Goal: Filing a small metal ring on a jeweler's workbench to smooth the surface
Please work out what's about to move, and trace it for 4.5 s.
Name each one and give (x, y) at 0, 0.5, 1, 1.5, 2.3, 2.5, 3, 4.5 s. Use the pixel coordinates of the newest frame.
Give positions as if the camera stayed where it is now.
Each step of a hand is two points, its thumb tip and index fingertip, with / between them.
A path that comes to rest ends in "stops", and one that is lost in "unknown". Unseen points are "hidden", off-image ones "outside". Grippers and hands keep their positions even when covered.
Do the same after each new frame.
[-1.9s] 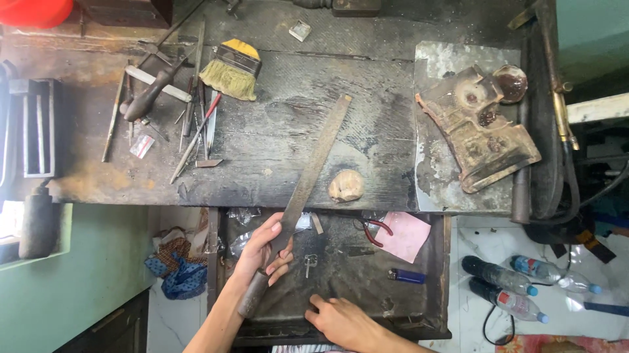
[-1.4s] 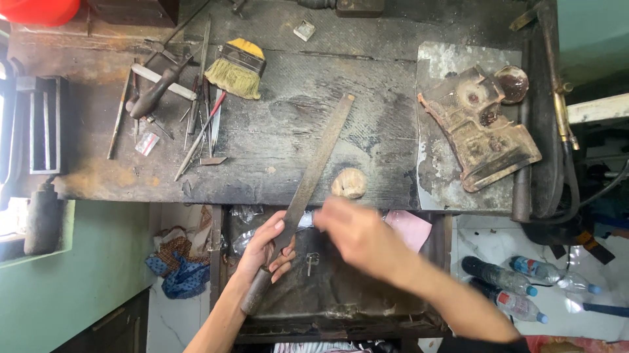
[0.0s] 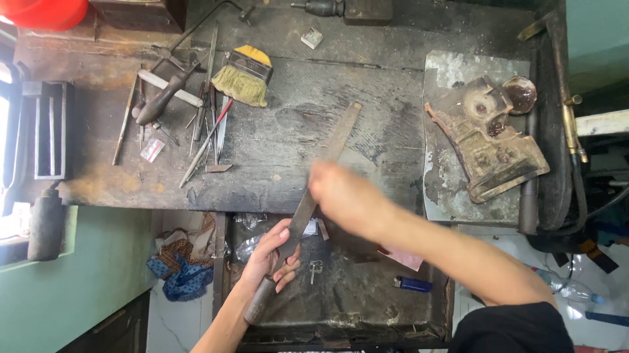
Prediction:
right hand: (323, 196)/(323, 202) (343, 136)/(353, 156) (321, 195)/(322, 201) (354, 154)/(336, 161) (340, 187)/(323, 193) (340, 188)/(325, 195) (343, 138)/(348, 149) (315, 194)/(317, 194)

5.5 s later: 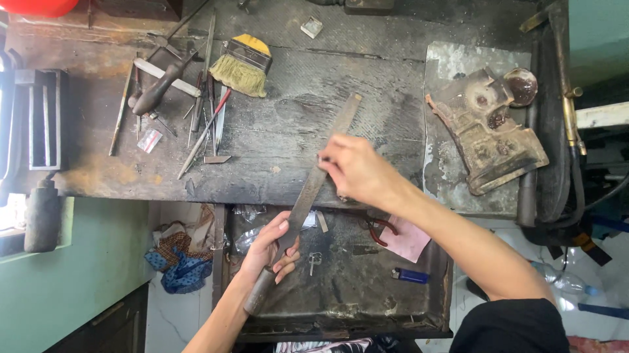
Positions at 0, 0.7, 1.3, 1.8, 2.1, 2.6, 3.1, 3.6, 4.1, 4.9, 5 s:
large flat metal file with dark handle: (304, 204) (303, 203) (304, 203) (303, 202) (303, 202) (303, 202) (304, 202) (302, 201) (302, 202) (317, 205) (317, 205)
small silver ring: (322, 159) (329, 156) hidden hidden hidden hidden hidden hidden hidden (378, 198) (383, 201)
left hand: (287, 224)/(302, 214) (287, 224)/(302, 213) (287, 225)/(300, 214) (287, 224)/(302, 218) (287, 224)/(300, 220) (285, 224)/(300, 213) (286, 224)/(301, 213) (284, 223)/(300, 214) (284, 222)/(298, 213) (343, 214)/(361, 195) (364, 216)/(381, 199)
right hand: (323, 171)/(322, 165) (331, 159)/(326, 151) (327, 139)/(331, 150) (317, 175)/(313, 189) (312, 177)/(312, 187) (315, 179)/(315, 182) (342, 133)/(337, 143) (336, 124)/(340, 129) (310, 173)/(312, 178) (383, 208)/(393, 182) (388, 212)/(399, 185)

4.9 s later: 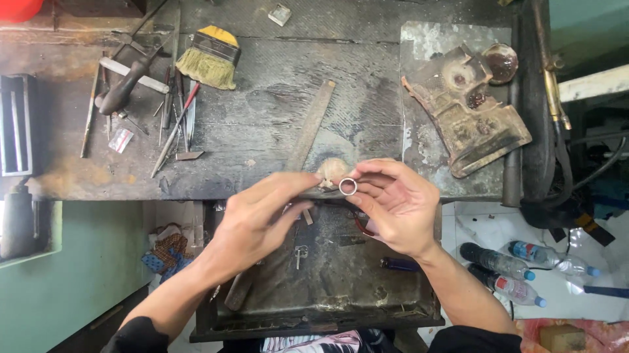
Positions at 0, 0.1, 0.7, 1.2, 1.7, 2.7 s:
large flat metal file with dark handle: (282, 194) (282, 194) (282, 194) (282, 194) (302, 206) (351, 262)
small silver ring: (348, 186) (354, 189) (331, 189) (319, 190) (288, 173) (304, 176)
left hand: (308, 203)/(323, 183) (327, 204)/(341, 185) (330, 197)/(334, 192) (319, 201)/(323, 193) (292, 183)/(285, 177) (306, 183)/(302, 177)
right hand: (354, 197)/(362, 168) (359, 200)/(368, 172) (332, 236)/(332, 215) (278, 262)/(288, 229) (286, 223)/(290, 208) (358, 281)/(370, 267)

